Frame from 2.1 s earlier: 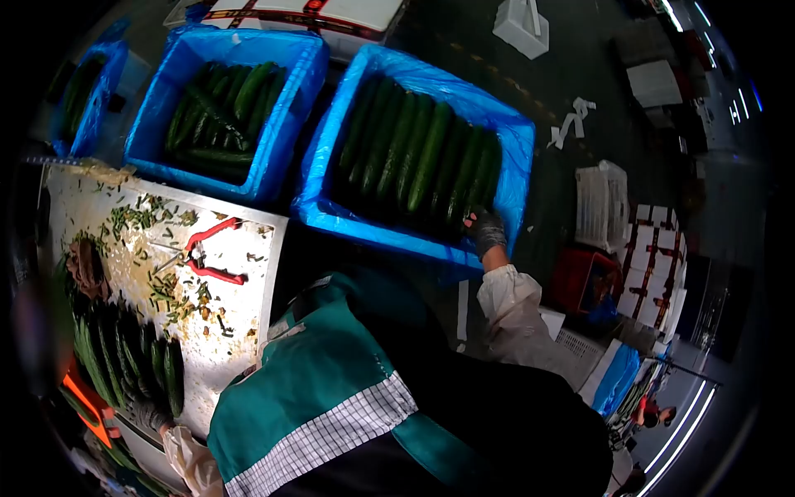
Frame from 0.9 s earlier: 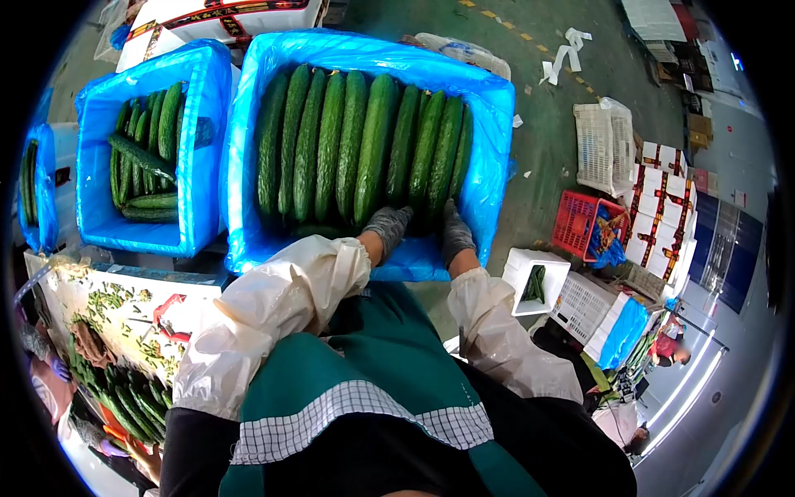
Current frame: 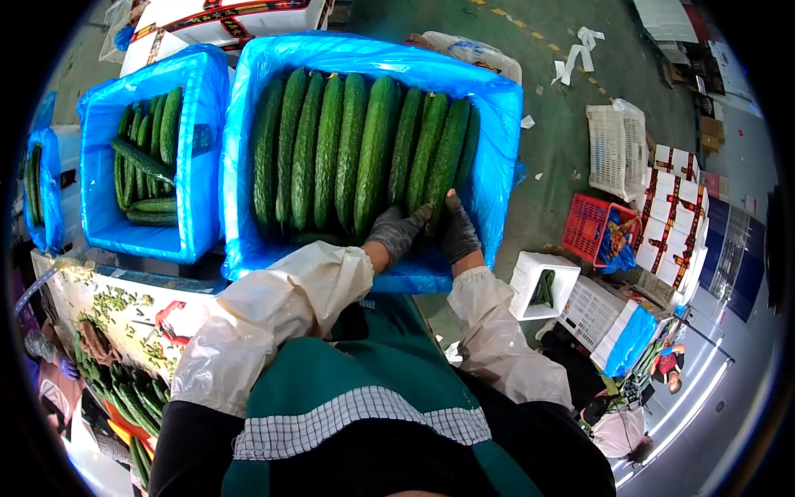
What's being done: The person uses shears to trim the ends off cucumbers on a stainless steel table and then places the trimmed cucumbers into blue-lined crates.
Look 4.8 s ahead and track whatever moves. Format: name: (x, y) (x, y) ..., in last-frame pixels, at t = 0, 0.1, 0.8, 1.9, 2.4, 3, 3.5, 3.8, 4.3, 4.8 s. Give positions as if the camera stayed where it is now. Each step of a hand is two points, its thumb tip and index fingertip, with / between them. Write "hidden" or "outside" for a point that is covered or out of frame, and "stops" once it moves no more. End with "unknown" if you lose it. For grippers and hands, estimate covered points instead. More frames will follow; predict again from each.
red-handled shears: (164, 323) (164, 323) (164, 323) (164, 323) (164, 323) (164, 323) (164, 323) (160, 328) (177, 282) (168, 281)
bunch of three cucumbers: (435, 155) (436, 156) (419, 184) (196, 392) (196, 377) (196, 374) (200, 384) (203, 384) (209, 380) (215, 379)
left hand: (425, 200)/(406, 210) (432, 201)/(407, 210) (411, 241)/(390, 213) (209, 404)/(235, 389) (206, 393)/(188, 389) (217, 394)/(183, 373) (233, 401)/(187, 386) (237, 405)/(193, 387) (212, 389)/(178, 373) (212, 378)/(181, 370)
right hand: (450, 191)/(428, 192) (448, 192)/(429, 193) (414, 262)/(416, 228) (198, 406)/(196, 374) (185, 376)/(177, 350) (162, 324)/(160, 313) (172, 337)/(164, 332) (159, 338)/(154, 327) (157, 324)/(151, 314) (159, 327)/(154, 313)

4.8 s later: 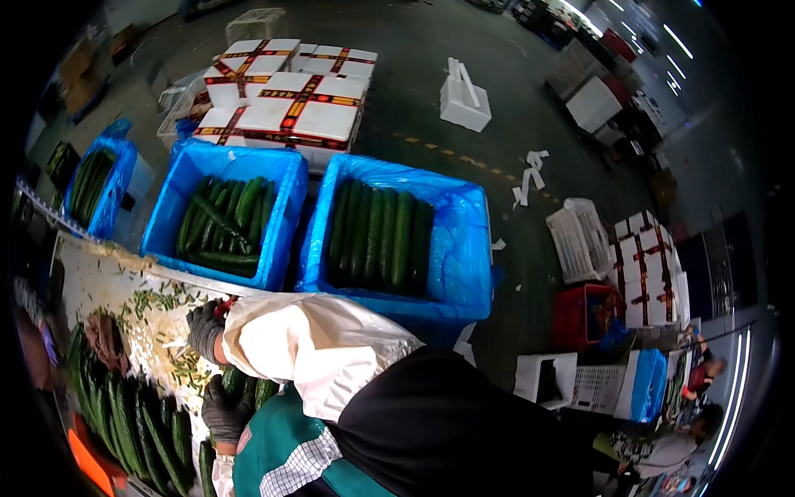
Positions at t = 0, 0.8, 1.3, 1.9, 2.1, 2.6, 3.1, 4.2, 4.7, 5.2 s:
red-handled shears: (224, 308) (271, 330) (257, 337) (270, 334) (296, 333) (312, 347) (298, 347) (321, 351) (316, 351) (291, 323)
bunch of three cucumbers: (252, 391) (235, 388) (234, 391) (240, 389) (241, 388) (247, 386) (246, 384) (225, 381) (229, 388) (227, 387)
left hand: (247, 395)/(216, 376) (214, 380)/(193, 373) (213, 379)/(194, 372) (218, 378)/(202, 372) (225, 380)/(206, 374) (239, 384)/(216, 375) (243, 391)/(221, 376) (240, 386)/(217, 373) (277, 397)/(257, 385) (270, 397)/(247, 385)
right hand: (202, 337)/(200, 326) (277, 345)/(267, 328) (265, 353)/(256, 341) (280, 350)/(272, 336) (304, 347)/(299, 339) (322, 359)/(319, 355) (308, 359)/(305, 356) (336, 362)/(331, 354) (330, 364)/(326, 353) (301, 341)/(303, 324)

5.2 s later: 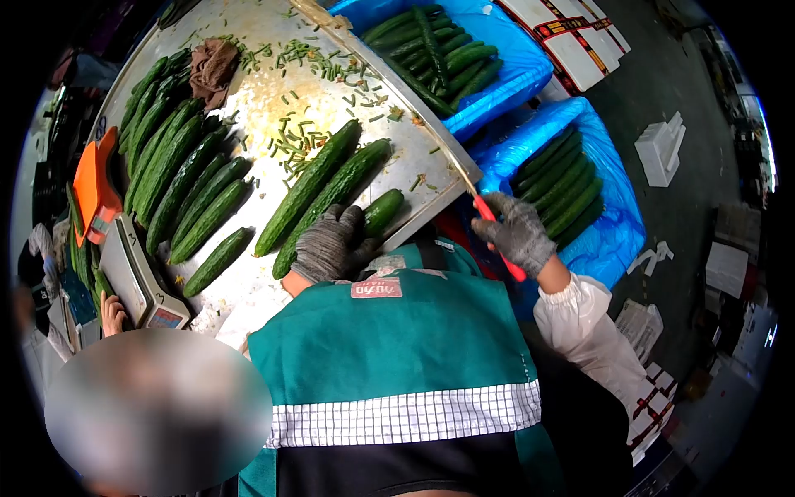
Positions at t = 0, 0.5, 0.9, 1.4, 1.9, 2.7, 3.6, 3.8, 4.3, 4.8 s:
red-handled shears: (478, 201) (403, 146) (398, 152) (407, 207) stops
bunch of three cucumbers: (335, 199) (330, 193) (331, 199) (328, 200) (321, 212) (312, 228) (317, 223) (317, 224) (317, 224) (316, 240)
left hand: (375, 244)/(357, 213) (340, 238)/(321, 206) (357, 248)/(335, 213) (370, 236)/(344, 198) (360, 232)/(350, 201) (257, 266)/(248, 254) (262, 271)/(266, 268) (277, 277)/(277, 270) (269, 288)/(267, 285) (316, 300)/(308, 280)
right hand: (471, 224)/(478, 208) (398, 167)/(420, 127) (395, 168)/(401, 139) (395, 121)/(399, 108) (362, 138)/(338, 108) (309, 210)/(291, 184) (308, 200)/(294, 181) (306, 204)/(290, 181) (319, 224)/(289, 186) (322, 237)/(303, 196)

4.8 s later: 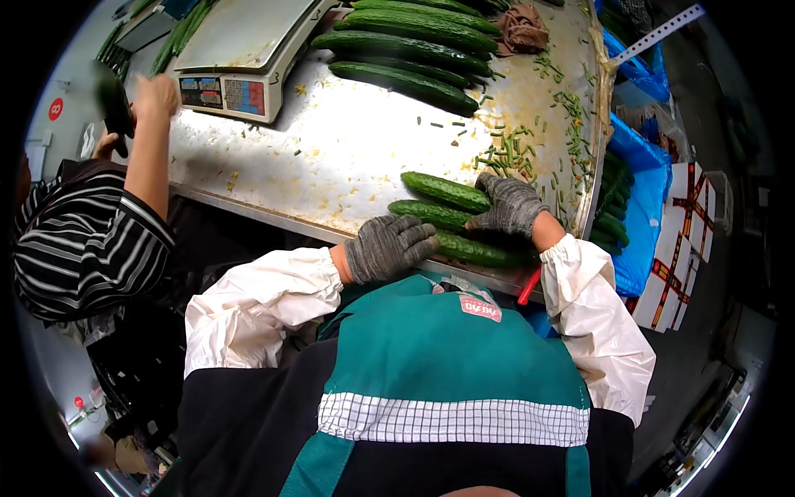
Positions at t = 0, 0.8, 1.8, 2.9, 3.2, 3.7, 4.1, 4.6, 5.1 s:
bunch of three cucumbers: (453, 220) (447, 201) (621, 356) stops
blue plastic crate liner: (622, 316) (622, 316) (622, 316) (544, 377) (548, 396) (561, 420) (557, 415) (559, 410) (557, 393)
left hand: (418, 259)/(436, 242) (432, 231)/(443, 217) (361, 112)/(374, 95) (572, 391)/(581, 415) (549, 424)/(551, 445) (544, 433)/(550, 452) (544, 434)/(543, 447) (543, 443)/(538, 433) (539, 434)/(539, 424)
right hand: (471, 229)/(484, 187) (450, 200)/(451, 165) (543, 204)/(566, 190) (489, 433)/(488, 428) (496, 452)/(496, 447) (551, 446)/(547, 445) (511, 468)/(509, 471) (538, 434)/(540, 441) (499, 413)/(501, 411)

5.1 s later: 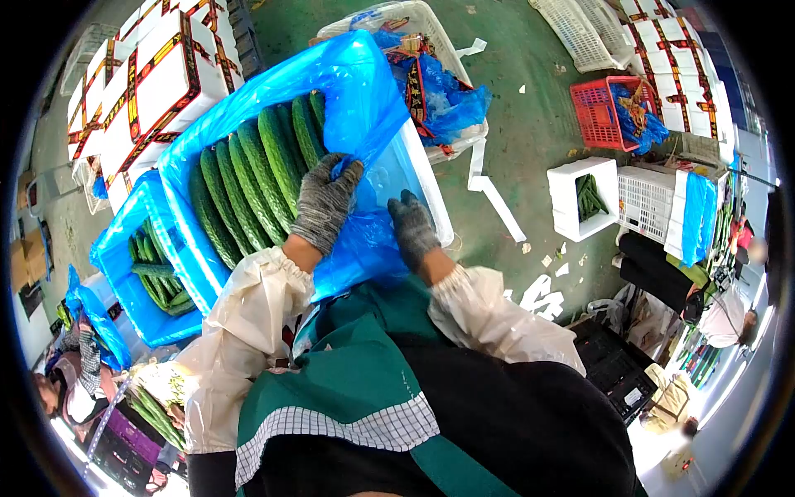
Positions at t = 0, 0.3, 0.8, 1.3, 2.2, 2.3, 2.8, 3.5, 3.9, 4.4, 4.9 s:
pair of cucumbers: (300, 251) (300, 251) (300, 251) (300, 251) (300, 251) (300, 251) (300, 251) (316, 253) (311, 255) (297, 267) (278, 282)
blue plastic crate liner: (296, 171) (296, 168) (283, 175) (282, 181) (297, 188) (295, 188) (308, 183) stops
translucent plastic ice pack: hidden hidden (391, 180) (393, 184) (536, 123) (505, 83) hidden hidden hidden hidden hidden
left hand: (361, 165)/(354, 162) (365, 199)/(360, 190) (349, 216)/(347, 206) (342, 215)/(343, 208) (428, 305)/(439, 245) (405, 286)/(414, 237) (334, 256)/(331, 240) (346, 302)/(330, 268) unknown
right hand: (394, 210)/(393, 198) (393, 214)/(388, 206) (365, 202)/(385, 197) (383, 194)/(391, 185) (591, 65)/(609, 68) (524, 31)/(546, 35) (437, 70)/(442, 65) (359, 246)/(374, 222) (352, 253)/(375, 215) (332, 274)/(357, 234) (332, 279)/(353, 247)

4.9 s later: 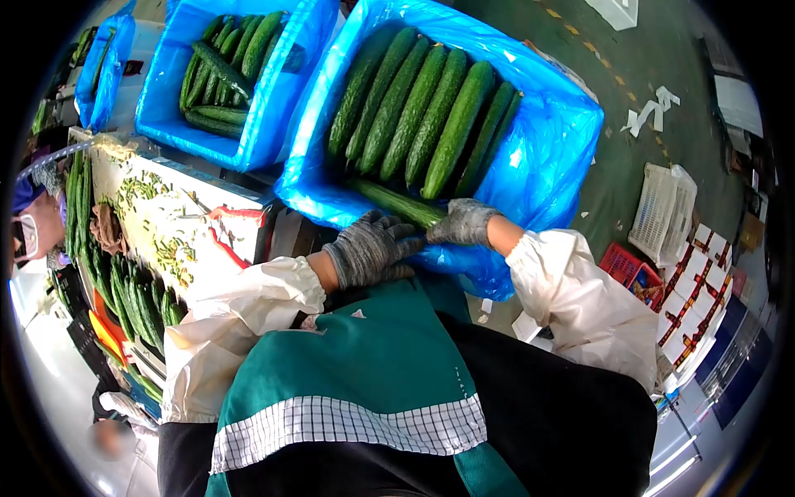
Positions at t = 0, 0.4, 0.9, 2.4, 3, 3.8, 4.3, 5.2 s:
red-handled shears: (216, 224) (216, 224) (216, 224) (216, 224) (216, 224) (226, 218) (216, 261) (217, 257)
pair of cucumbers: (404, 206) (438, 244) (409, 204) (164, 297) (136, 310) (151, 303) (162, 296) (161, 298)
left hand: (408, 272)/(418, 239) (375, 235)/(374, 237) (339, 224)/(372, 154) (186, 276)/(165, 264) (166, 320)/(123, 301) (186, 319)/(142, 308) (192, 316)/(150, 301) (192, 319)/(151, 301)
right hand: (428, 241)/(455, 230) (486, 308)/(511, 262) (471, 297)/(480, 239) (198, 275)/(211, 276) (155, 206)/(170, 193) (238, 247)/(225, 214) (234, 287)/(221, 266) (228, 278)/(216, 261)

